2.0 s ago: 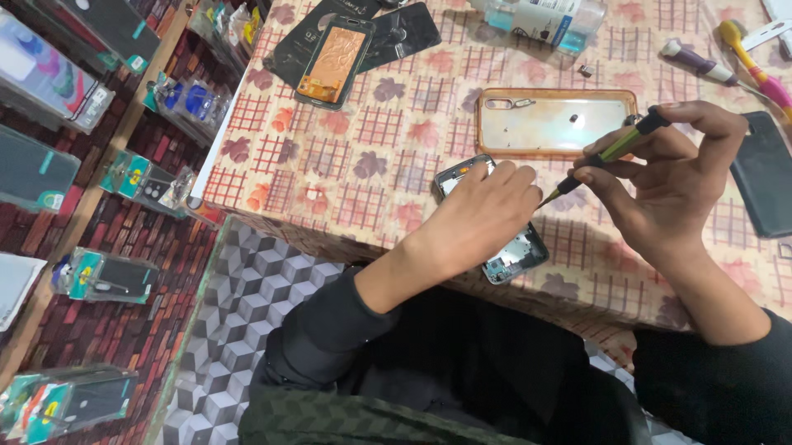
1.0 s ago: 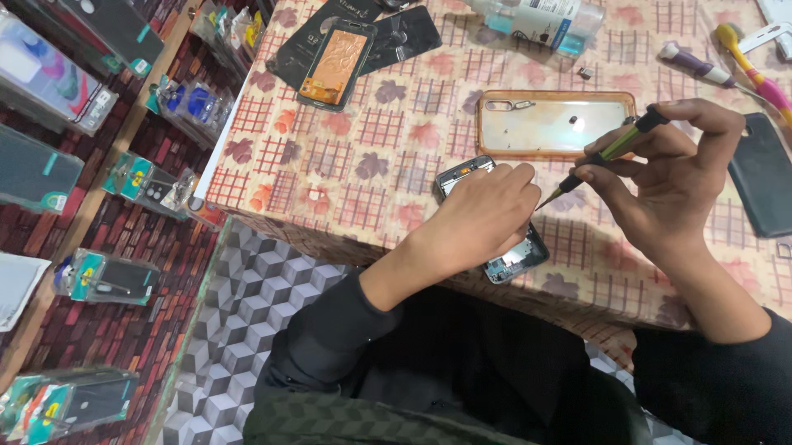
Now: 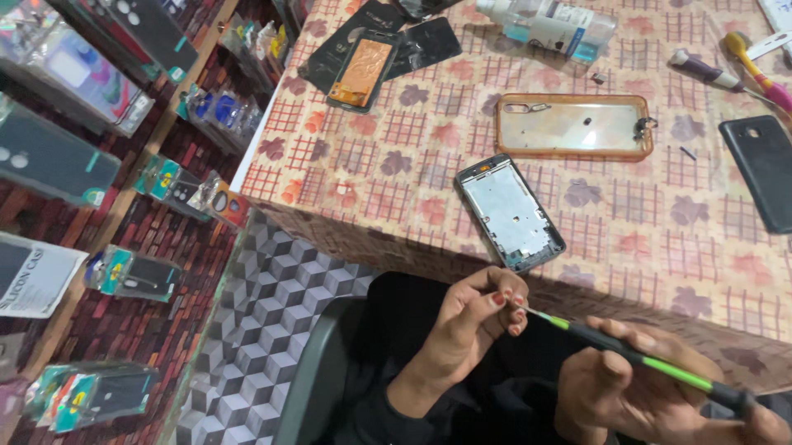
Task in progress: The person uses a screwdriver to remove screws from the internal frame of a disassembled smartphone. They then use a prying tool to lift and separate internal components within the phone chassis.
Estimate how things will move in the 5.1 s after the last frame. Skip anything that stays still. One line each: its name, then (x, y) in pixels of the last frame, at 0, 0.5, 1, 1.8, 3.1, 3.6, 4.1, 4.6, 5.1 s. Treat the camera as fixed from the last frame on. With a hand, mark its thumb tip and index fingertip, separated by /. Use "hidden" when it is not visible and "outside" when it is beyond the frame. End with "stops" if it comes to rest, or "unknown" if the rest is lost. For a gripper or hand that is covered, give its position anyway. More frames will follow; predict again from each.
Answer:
green and black precision screwdriver: (641, 358) (616, 362) (594, 379) (622, 352) (624, 309) (622, 250) (599, 234) (592, 228) (569, 217)
left hand: (501, 292)/(507, 298) (501, 307)/(507, 310) (488, 324)/(490, 324) (504, 333)/(517, 321) (458, 257)/(471, 244) (465, 248)/(506, 241) (483, 251)/(508, 245) stops
right hand: (635, 349)/(697, 360) (606, 358)/(629, 355) (581, 370)/(596, 367) (570, 331)/(696, 388) (579, 298)/(715, 336) (579, 249)/(691, 280) (558, 237)/(665, 247) (552, 235)/(660, 229) (565, 231)/(613, 204)

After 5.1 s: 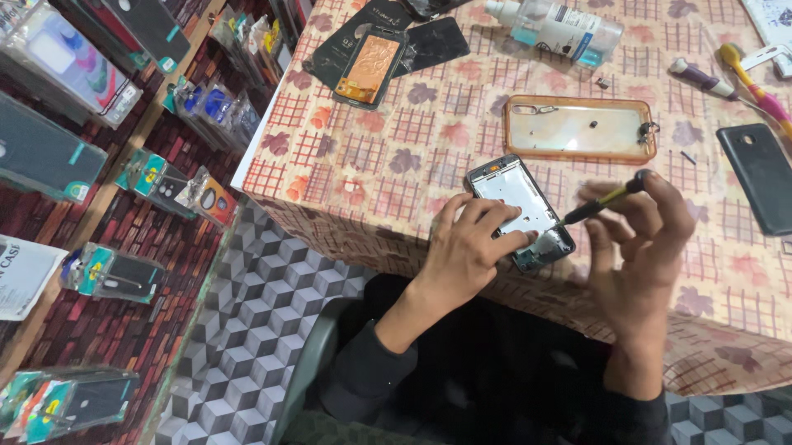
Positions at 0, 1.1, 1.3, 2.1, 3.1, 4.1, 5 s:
green and black precision screwdriver: (598, 205) (569, 214) (559, 209) (589, 215) (612, 218) (643, 219) (630, 219)
left hand: (497, 240)/(528, 238) (488, 248)/(518, 242) (492, 245)/(519, 242) (504, 253)/(536, 247) (503, 255)/(540, 247) (522, 277)/(538, 218) (518, 271)/(529, 205)
right hand: (590, 221)/(649, 190) (562, 219)/(612, 183) (544, 225)/(597, 196) (575, 223)/(638, 197) (606, 234)/(671, 202) (589, 217)/(700, 206) (583, 222)/(686, 205)

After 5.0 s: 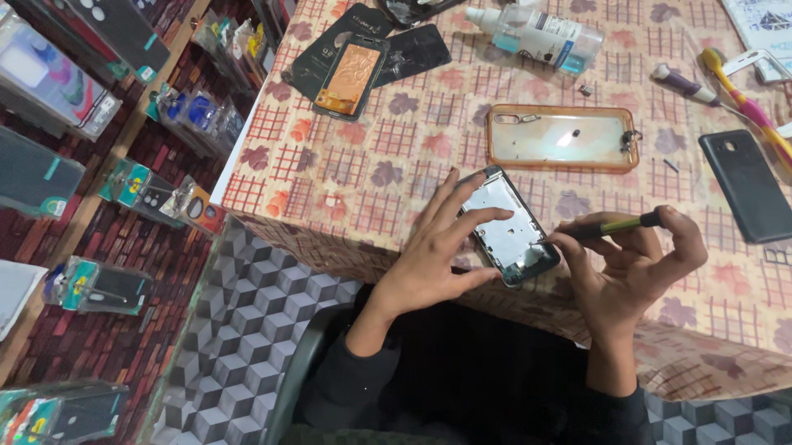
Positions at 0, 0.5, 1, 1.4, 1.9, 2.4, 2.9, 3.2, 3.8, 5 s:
green and black precision screwdriver: (601, 229) (608, 230) (606, 233) (601, 235) (607, 236) (630, 232) (622, 230) (621, 230) (612, 228) (590, 230)
left hand: (497, 278)/(506, 214) (500, 288)/(509, 234) (503, 299)/(509, 247) (494, 296)/(502, 250) (499, 265)/(503, 241) (512, 248)/(522, 237) (520, 250)/(520, 235) (518, 250)/(522, 238) (503, 270)/(518, 240) (500, 269)/(502, 245)
right hand: (559, 230)/(653, 217) (566, 231)/(665, 219) (560, 235)/(659, 223) (558, 234)/(654, 222) (564, 235)/(663, 224) (587, 236)/(702, 218) (580, 234)/(690, 214) (579, 233)/(690, 211) (572, 228)/(674, 210) (549, 229)/(640, 218)

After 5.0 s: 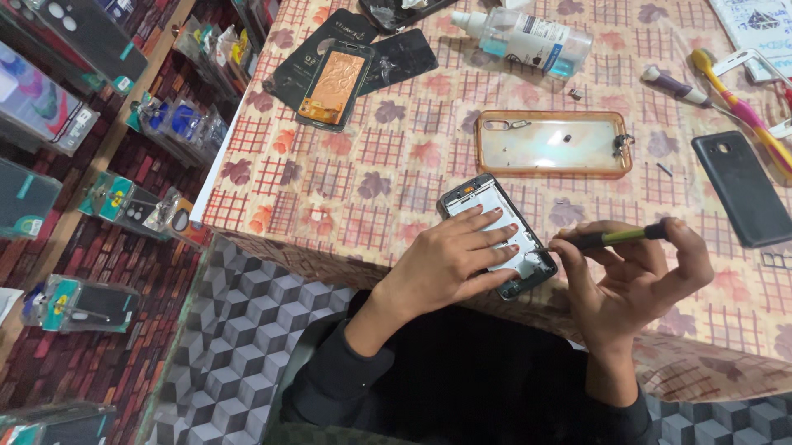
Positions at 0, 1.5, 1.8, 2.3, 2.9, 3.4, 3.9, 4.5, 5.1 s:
green and black precision screwdriver: (604, 239) (561, 226) (562, 226) (576, 221) (580, 219) (582, 217) (574, 217) (581, 219) (569, 231)
left hand: (510, 279)/(510, 254) (512, 274)/(514, 249) (512, 269)/(509, 249) (511, 269)/(505, 248) (512, 296)/(515, 260) (507, 306)/(510, 260) stops
right hand: (560, 237)/(657, 226) (536, 229)/(597, 194) (553, 238)/(597, 205) (577, 224)/(624, 191) (578, 234)/(627, 203) (577, 234)/(631, 195) (560, 240)/(616, 199) (571, 231)/(632, 198) (554, 243)/(607, 214)

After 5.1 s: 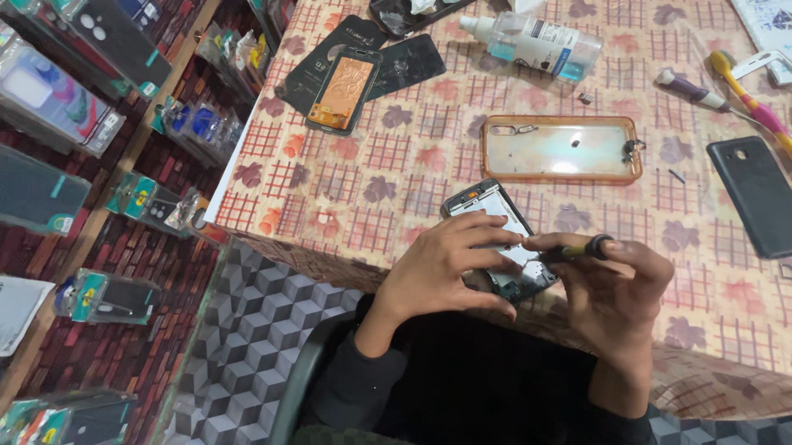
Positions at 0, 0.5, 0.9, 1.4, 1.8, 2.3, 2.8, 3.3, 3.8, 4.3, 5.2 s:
green and black precision screwdriver: (570, 252) (573, 235) (608, 228) (669, 122) (581, 114) (558, 131) (578, 124) (562, 160) (549, 178) stops
opened smartphone chassis with silver plate: (501, 240) (500, 240) (500, 240) (500, 242) (501, 242) (505, 242) (500, 242) (522, 259) stops
left hand: (509, 319)/(512, 274) (509, 319)/(509, 272) (508, 321)/(509, 270) (511, 328)/(526, 265) (512, 328)/(526, 267) (512, 291)/(501, 245) (468, 220)/(476, 212) (451, 218)/(472, 192) (471, 237)/(492, 208) (474, 236)/(491, 208) (480, 236)/(488, 225)
right hand: (556, 262)/(607, 237) (533, 250)/(616, 218) (589, 232)/(671, 210) (652, 128)/(732, 84) (562, 119)/(625, 78) (540, 140)/(600, 104) (562, 132)/(629, 97) (542, 169)/(613, 124) (531, 191)/(592, 137) (531, 192)/(588, 140) (533, 195)/(590, 143)

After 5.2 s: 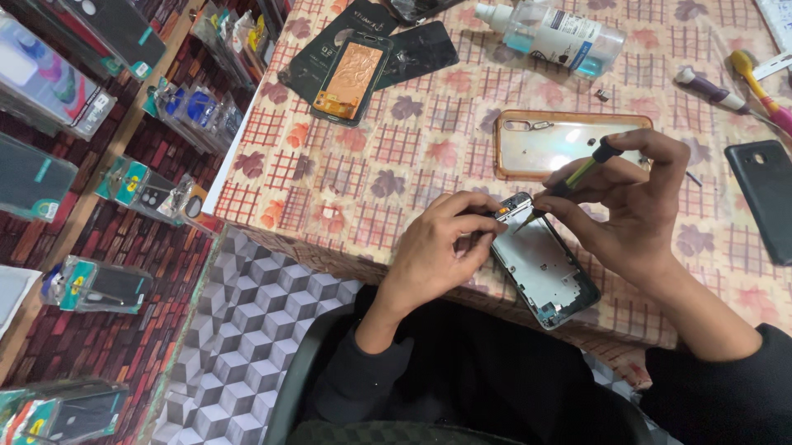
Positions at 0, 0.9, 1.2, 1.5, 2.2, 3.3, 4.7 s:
green and black precision screwdriver: (567, 184) (574, 176) stops
right hand: (548, 198)/(614, 148) (554, 188)/(625, 138) (557, 180)/(632, 129) (554, 180)/(625, 131) (552, 180)/(622, 132) (553, 181)/(622, 134) (547, 184)/(617, 135)

